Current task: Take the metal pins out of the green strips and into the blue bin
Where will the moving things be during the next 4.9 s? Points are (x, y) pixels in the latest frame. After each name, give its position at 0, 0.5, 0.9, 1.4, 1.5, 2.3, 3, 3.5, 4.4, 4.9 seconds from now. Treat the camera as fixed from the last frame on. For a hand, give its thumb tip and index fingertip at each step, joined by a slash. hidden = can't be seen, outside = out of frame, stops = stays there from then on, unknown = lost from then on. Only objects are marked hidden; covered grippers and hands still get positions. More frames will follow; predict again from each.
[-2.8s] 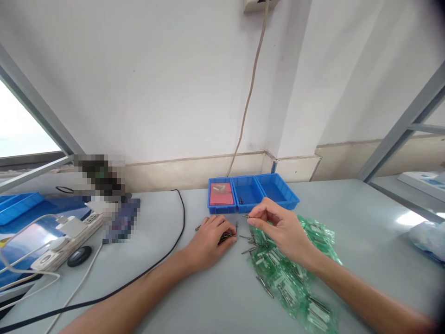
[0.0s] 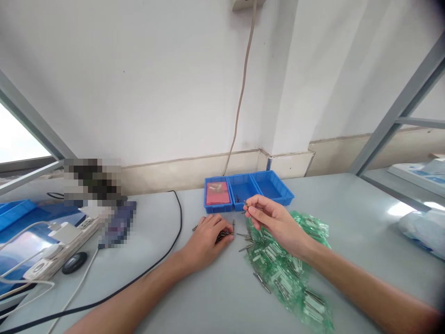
metal pin: (242, 235) (242, 235) (242, 235) (241, 230) (240, 229) (238, 222) (243, 227) (243, 212) (248, 199) (244, 203)
right hand: (248, 206)/(247, 210) (255, 204)/(250, 206) (253, 206)/(243, 202) (242, 235)/(248, 242) (243, 234)/(248, 241) (246, 224)/(241, 229) (246, 217)/(247, 225) (249, 205)/(254, 211) (254, 198)/(252, 202) (250, 200)/(244, 201)

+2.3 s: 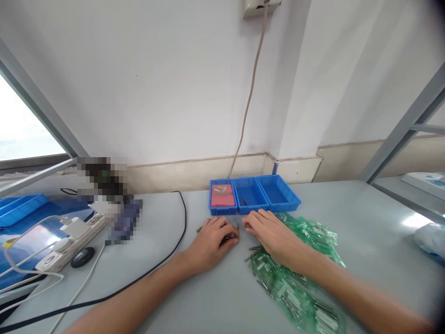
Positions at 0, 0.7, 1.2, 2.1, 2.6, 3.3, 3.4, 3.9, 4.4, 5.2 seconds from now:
metal pin: (243, 225) (248, 230) (249, 215) (253, 203) (250, 206) (256, 201) (256, 201) (256, 199) (256, 202) (256, 203)
right hand: (251, 227)/(246, 232) (251, 220)/(252, 229) (255, 208)/(260, 215) (260, 202)/(258, 206) (256, 204)/(249, 204) (255, 205)/(260, 209) (256, 205)/(262, 208) (260, 202)/(255, 206) stops

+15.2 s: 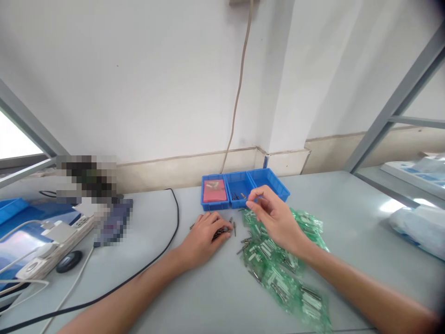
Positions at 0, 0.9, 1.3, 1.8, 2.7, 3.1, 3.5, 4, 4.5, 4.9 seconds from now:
metal pin: hidden hidden hidden (235, 233) (240, 210) (240, 210) (240, 209) (238, 207) (242, 199) (242, 200)
left hand: (228, 233)/(230, 232) (228, 234)/(230, 231) (228, 233)/(232, 221) (228, 233)/(233, 231) (228, 234)/(237, 229) (227, 233)/(229, 231) stops
right hand: (250, 200)/(250, 203) (238, 235)/(242, 237) (236, 243)/(245, 243) (239, 235)/(245, 243) (247, 208)/(238, 210) (247, 206)/(241, 208) (246, 206)/(242, 207) (245, 204)/(238, 208) (243, 204)/(245, 206) (245, 202)/(247, 205)

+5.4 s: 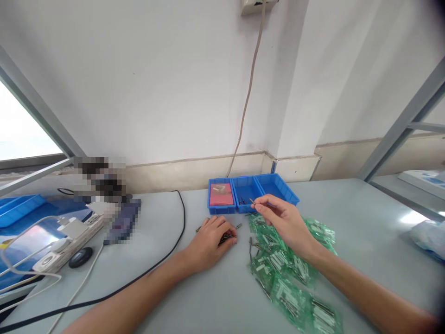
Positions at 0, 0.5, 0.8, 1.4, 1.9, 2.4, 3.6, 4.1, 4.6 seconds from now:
metal pin: (238, 226) (238, 226) (238, 226) (238, 226) (238, 226) (238, 226) (242, 244) (241, 234) (243, 241)
right hand: (255, 203)/(255, 208) (259, 205)/(263, 213) (261, 205)/(262, 216) (262, 205)/(262, 216) (256, 201)/(254, 207) (254, 209)/(257, 210) (252, 209)/(256, 210) (253, 207)/(256, 208) (256, 207)/(253, 215)

